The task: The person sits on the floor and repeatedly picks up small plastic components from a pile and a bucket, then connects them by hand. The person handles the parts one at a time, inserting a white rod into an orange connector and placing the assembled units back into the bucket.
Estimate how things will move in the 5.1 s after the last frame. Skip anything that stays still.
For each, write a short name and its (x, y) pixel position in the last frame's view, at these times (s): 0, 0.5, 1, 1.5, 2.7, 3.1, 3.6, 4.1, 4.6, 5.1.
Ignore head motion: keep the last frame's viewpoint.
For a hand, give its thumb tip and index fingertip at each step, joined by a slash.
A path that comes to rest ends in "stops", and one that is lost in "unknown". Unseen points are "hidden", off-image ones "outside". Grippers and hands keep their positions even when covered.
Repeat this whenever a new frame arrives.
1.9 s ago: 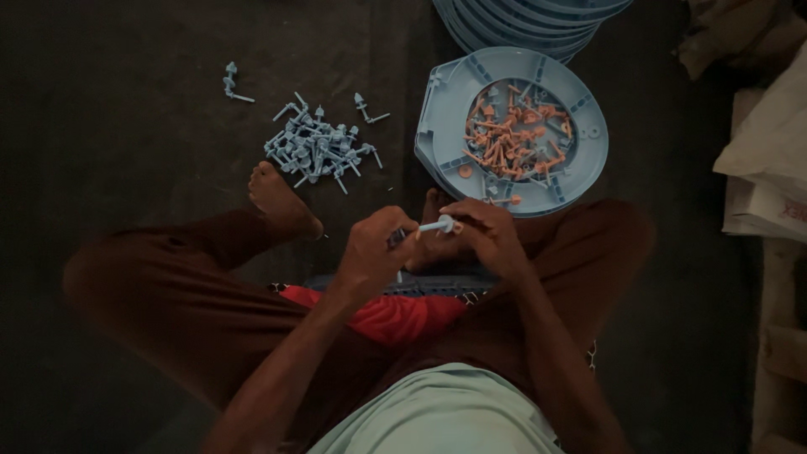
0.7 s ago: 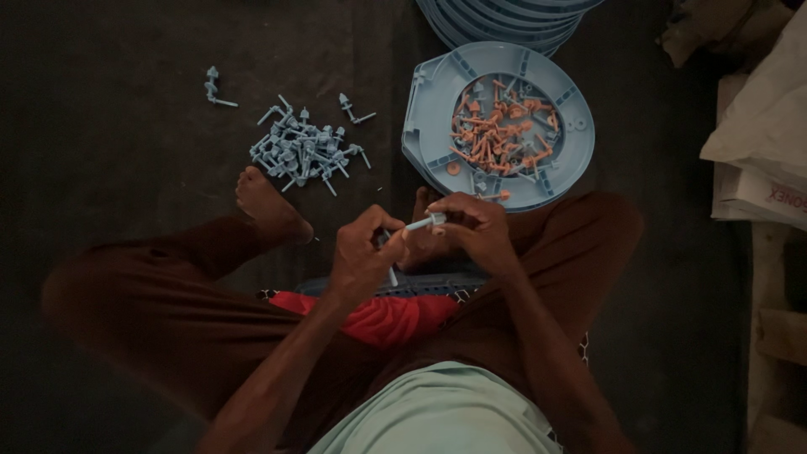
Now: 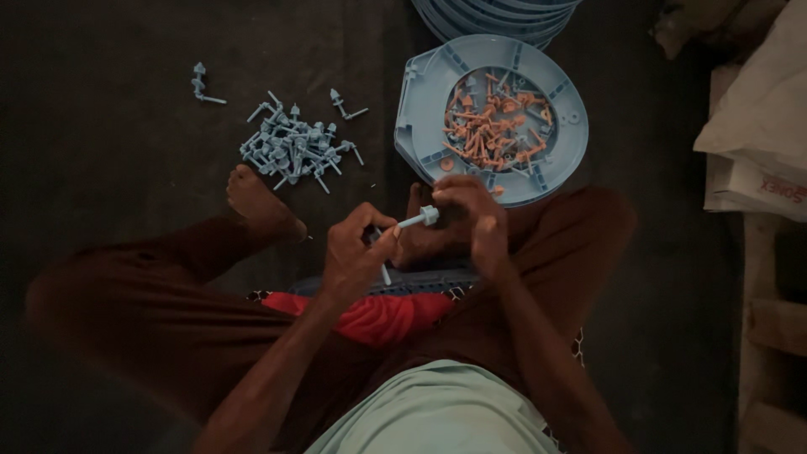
left hand: (395, 228)/(391, 228) (395, 231)/(391, 230) (394, 233)/(392, 232) (395, 229)/(391, 234) (393, 231)/(389, 231) (399, 236)/(392, 235) (396, 233)/(392, 233) (397, 233)/(394, 233) (402, 236)/(394, 214) (407, 244)/(404, 234)
right hand: (495, 219)/(442, 203) (438, 230)/(434, 203) (433, 223)/(421, 209) (429, 233)/(424, 211) (436, 230)/(431, 210) (429, 229)/(424, 211) (448, 227)/(430, 208) (431, 227)/(428, 211) (429, 228)/(424, 209) (437, 230)/(427, 206)

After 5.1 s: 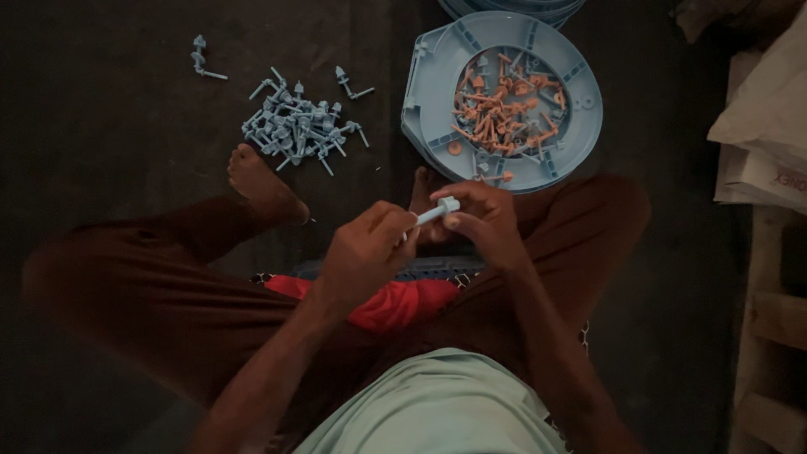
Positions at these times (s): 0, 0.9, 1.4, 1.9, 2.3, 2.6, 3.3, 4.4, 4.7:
left hand: (416, 232)/(413, 221) (413, 227)/(406, 217) (400, 217)/(401, 217) (400, 217)/(398, 217) (412, 227)/(406, 220) (405, 219)/(401, 215) stops
right hand: (446, 217)/(436, 192) (443, 202)/(426, 197) (450, 212)/(447, 200) (440, 213)/(439, 189) (446, 208)/(436, 197) (467, 196)/(449, 217) (438, 215)/(437, 194) (466, 214)/(450, 200) (471, 195)/(440, 199)

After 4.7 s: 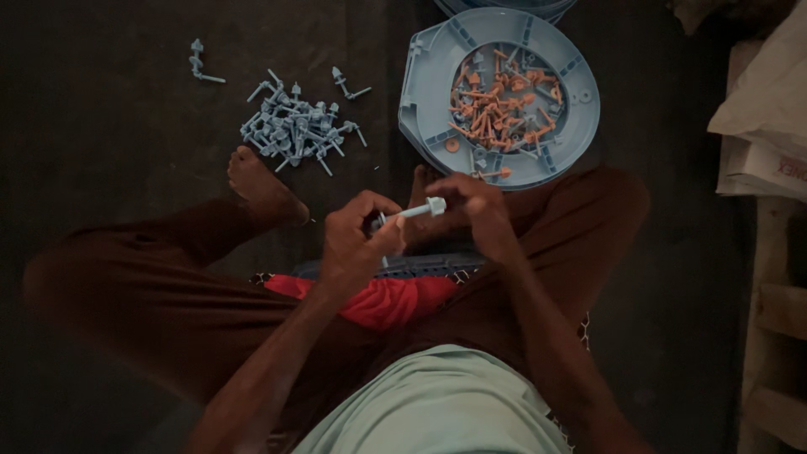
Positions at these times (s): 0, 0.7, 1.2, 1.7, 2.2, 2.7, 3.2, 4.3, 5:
blue L-shaped plastic bolt with nut: (407, 213) (405, 213) (403, 212) (405, 209) (317, 177) hidden hidden hidden hidden
blue L-shaped bolt with washer and nut: hidden hidden hidden hidden hidden hidden (539, 132) (579, 111) (514, 141)
left hand: (399, 219)/(398, 215) (397, 215)/(396, 214) (397, 216)/(395, 215) (399, 214)/(398, 212) (321, 216)/(324, 169) (359, 67)/(340, 45) (364, 81)/(349, 54) (406, 104)/(399, 72) (470, 165)/(473, 141)
right hand: (468, 194)/(438, 199) (482, 199)/(427, 194) (519, 218)/(454, 174) (519, 178)/(461, 166) (642, 189)/(601, 168) (605, 145)/(604, 141) (534, 157)/(536, 148) (587, 120)/(576, 118) (520, 152)/(503, 157)

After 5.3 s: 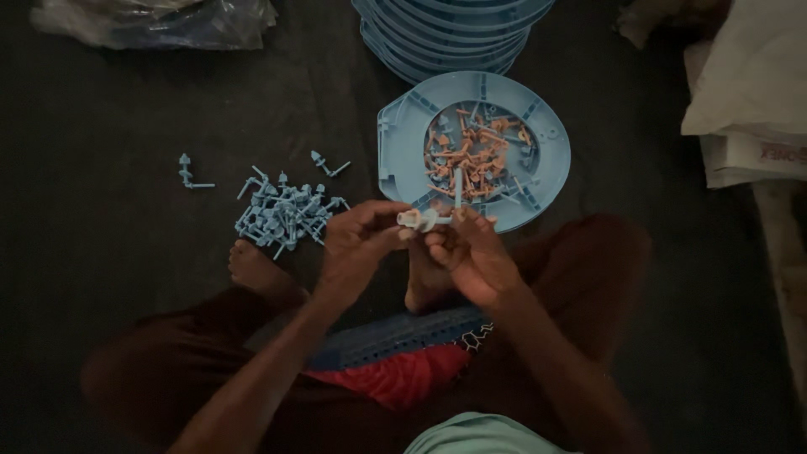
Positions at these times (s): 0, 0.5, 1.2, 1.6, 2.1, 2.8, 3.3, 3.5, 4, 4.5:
blue L-shaped bolt with washer and nut: (443, 218) (446, 225) (501, 156) (482, 141) stops
blue L-shaped plastic bolt: hidden hidden hidden hidden hidden (500, 199) (510, 170) (503, 170) (388, 222) (336, 181)
left hand: (406, 230)/(409, 208) (394, 237)/(405, 197) (329, 185)/(333, 168) (310, 174)/(316, 160) (303, 171)/(308, 161) (297, 168)/(304, 158) (309, 167)/(313, 154) (348, 181)/(347, 164) (388, 223)/(390, 220) (330, 184)/(326, 177)
right hand: (460, 214)/(444, 214) (453, 225)/(452, 212) (528, 161)/(529, 160) (541, 177)/(541, 174) (506, 179)/(506, 179) (501, 215)/(504, 206) (519, 178)/(516, 167) (509, 176)/(508, 166) (428, 216)/(427, 218) (530, 166)/(528, 162)

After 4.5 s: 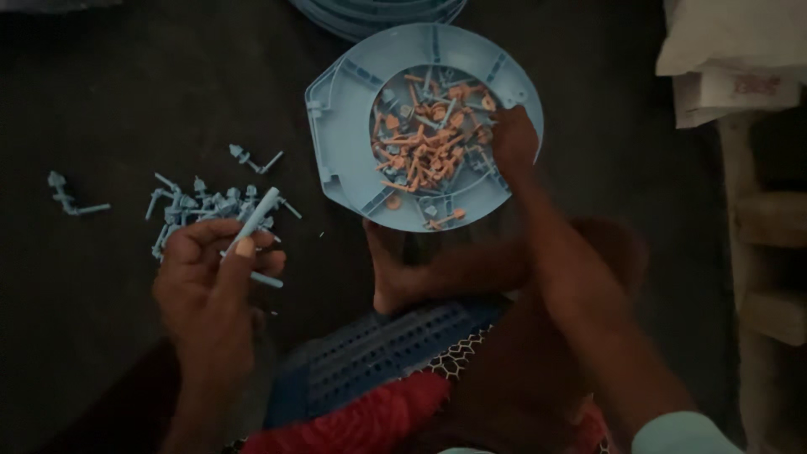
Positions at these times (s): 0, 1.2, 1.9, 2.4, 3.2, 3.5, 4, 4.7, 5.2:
blue L-shaped plastic bolt: (248, 228) (227, 242) (215, 242) (223, 243) (222, 247) (226, 248) (221, 255) (324, 262) (359, 349)
left hand: (241, 236)/(234, 223) (219, 248)/(218, 233) (204, 255)/(201, 238) (212, 255)/(211, 242) (211, 262)/(210, 247) (217, 261)/(216, 246) (212, 266)/(212, 253) (318, 279)/(306, 268) (356, 385)/(346, 386)
right hand: (497, 123)/(495, 117) (478, 124)/(468, 110) (542, 107)/(545, 101) (505, 113)/(517, 98) (512, 107)/(526, 104) (566, 96)/(558, 93) (503, 97)/(503, 88) (441, 164)/(437, 174) (385, 306)/(376, 299)

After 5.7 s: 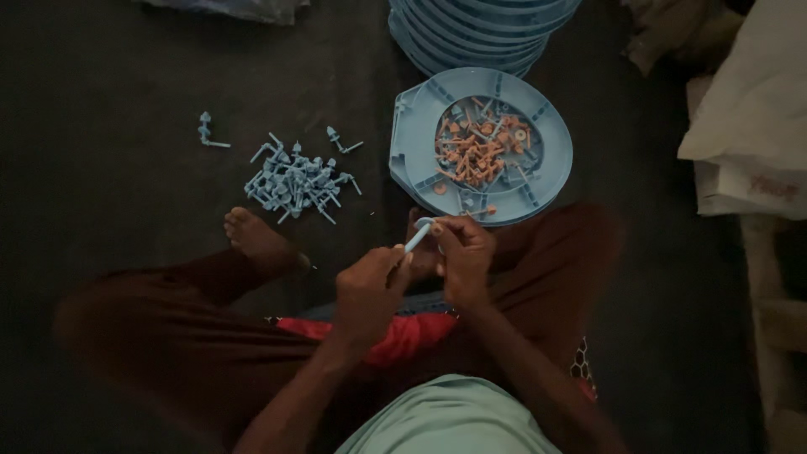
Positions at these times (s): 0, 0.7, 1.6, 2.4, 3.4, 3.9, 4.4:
blue L-shaped plastic bolt: (414, 241) (389, 230) (365, 230) (397, 233) (389, 227) (399, 230) (397, 232)
blue plastic washer: (424, 222) (403, 213) (431, 231) (400, 234) (381, 241) (371, 244) (375, 247)
blue plastic cone nut: hidden hidden (443, 243) (414, 250) (428, 218) (417, 223) (411, 226)
left hand: (410, 262)/(403, 256) (381, 236)/(379, 215) (362, 235)/(362, 229) (417, 256)/(412, 239) (389, 237)/(389, 227) (392, 238)/(386, 229) (394, 239)/(389, 236)
right hand: (437, 224)/(434, 224) (400, 246)/(386, 238) (434, 214)/(424, 205) (458, 207)/(396, 208) (434, 219)/(426, 208) (426, 224)/(420, 211) (419, 227)/(412, 212)

